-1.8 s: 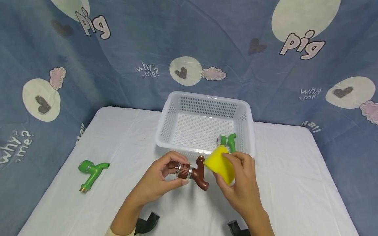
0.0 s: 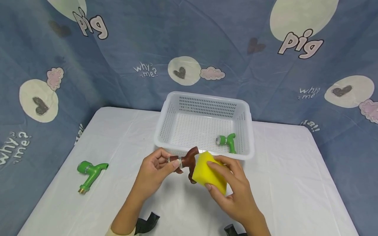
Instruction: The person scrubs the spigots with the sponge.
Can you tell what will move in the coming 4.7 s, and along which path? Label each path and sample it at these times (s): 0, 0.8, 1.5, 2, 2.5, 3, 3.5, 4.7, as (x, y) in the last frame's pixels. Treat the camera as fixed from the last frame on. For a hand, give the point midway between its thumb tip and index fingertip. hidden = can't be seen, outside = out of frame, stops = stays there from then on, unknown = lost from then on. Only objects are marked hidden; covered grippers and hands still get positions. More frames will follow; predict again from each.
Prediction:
brown spigot: (186, 162) (185, 161) (183, 160) (186, 163) (184, 162) (184, 160) (185, 174) (186, 166)
yellow sponge: (210, 172) (202, 176) (196, 186) (188, 191) (199, 178) (195, 185) (203, 173) (210, 173)
left hand: (171, 162) (170, 162) (169, 160) (171, 162) (171, 161) (170, 160) (180, 170) (183, 168)
right hand: (201, 173) (193, 178) (184, 188) (178, 192) (190, 179) (186, 186) (192, 179) (200, 176)

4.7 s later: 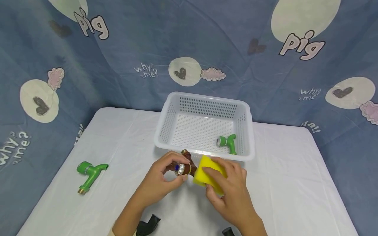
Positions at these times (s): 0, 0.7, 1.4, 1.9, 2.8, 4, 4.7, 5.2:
brown spigot: (187, 167) (196, 180) (197, 181) (192, 173) (185, 152) (208, 138) stops
yellow sponge: (210, 174) (215, 168) (214, 168) (225, 164) (218, 171) (247, 165) (246, 166) (242, 168)
left hand: (183, 169) (186, 183) (183, 181) (179, 168) (168, 149) (196, 134) (186, 120) (98, 152)
right hand: (200, 177) (205, 173) (208, 171) (216, 164) (209, 172) (240, 164) (239, 167) (236, 169)

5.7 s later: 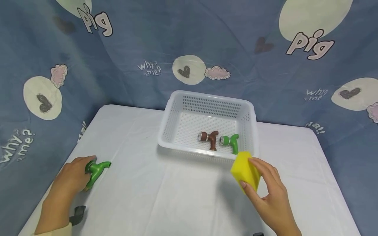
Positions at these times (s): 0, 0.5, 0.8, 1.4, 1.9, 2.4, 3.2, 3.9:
yellow sponge: (246, 171) (245, 173) (238, 170) (223, 165) (221, 167) (216, 169) (222, 166) (209, 172)
long green spigot: (96, 171) (116, 166) (153, 164) (198, 163) (200, 163) (200, 162) (202, 163) (197, 159)
left hand: (87, 165) (108, 166) (142, 163) (180, 162) (184, 160) (187, 159) stops
right hand: (239, 171) (239, 172) (231, 170) (218, 166) (216, 168) (207, 171) (214, 169) (201, 175)

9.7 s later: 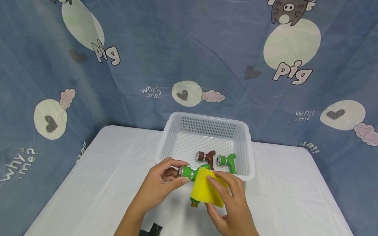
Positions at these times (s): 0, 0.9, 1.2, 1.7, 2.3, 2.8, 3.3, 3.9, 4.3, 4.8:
long green spigot: (192, 175) (190, 175) (194, 179) (192, 175) (194, 176) (193, 175) (192, 175) (192, 175) (192, 175) (193, 184)
left hand: (182, 171) (181, 171) (181, 172) (180, 169) (180, 169) (179, 168) (177, 167) (179, 168) (178, 167) (190, 180)
right hand: (202, 188) (199, 191) (206, 186) (205, 188) (209, 183) (205, 187) (208, 184) (204, 188) (208, 184) (206, 189)

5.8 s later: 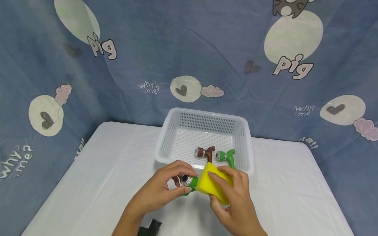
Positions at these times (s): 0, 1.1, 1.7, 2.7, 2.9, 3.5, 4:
yellow sponge: (214, 183) (214, 184) (216, 183) (215, 179) (216, 178) (217, 180) (220, 177)
long green spigot: (191, 183) (197, 188) (195, 188) (197, 193) (198, 193) (197, 193) (195, 181)
left hand: (189, 182) (182, 186) (179, 188) (179, 191) (178, 192) (178, 190) (177, 179)
right hand: (206, 184) (205, 182) (208, 181) (207, 181) (208, 179) (209, 180) (211, 176)

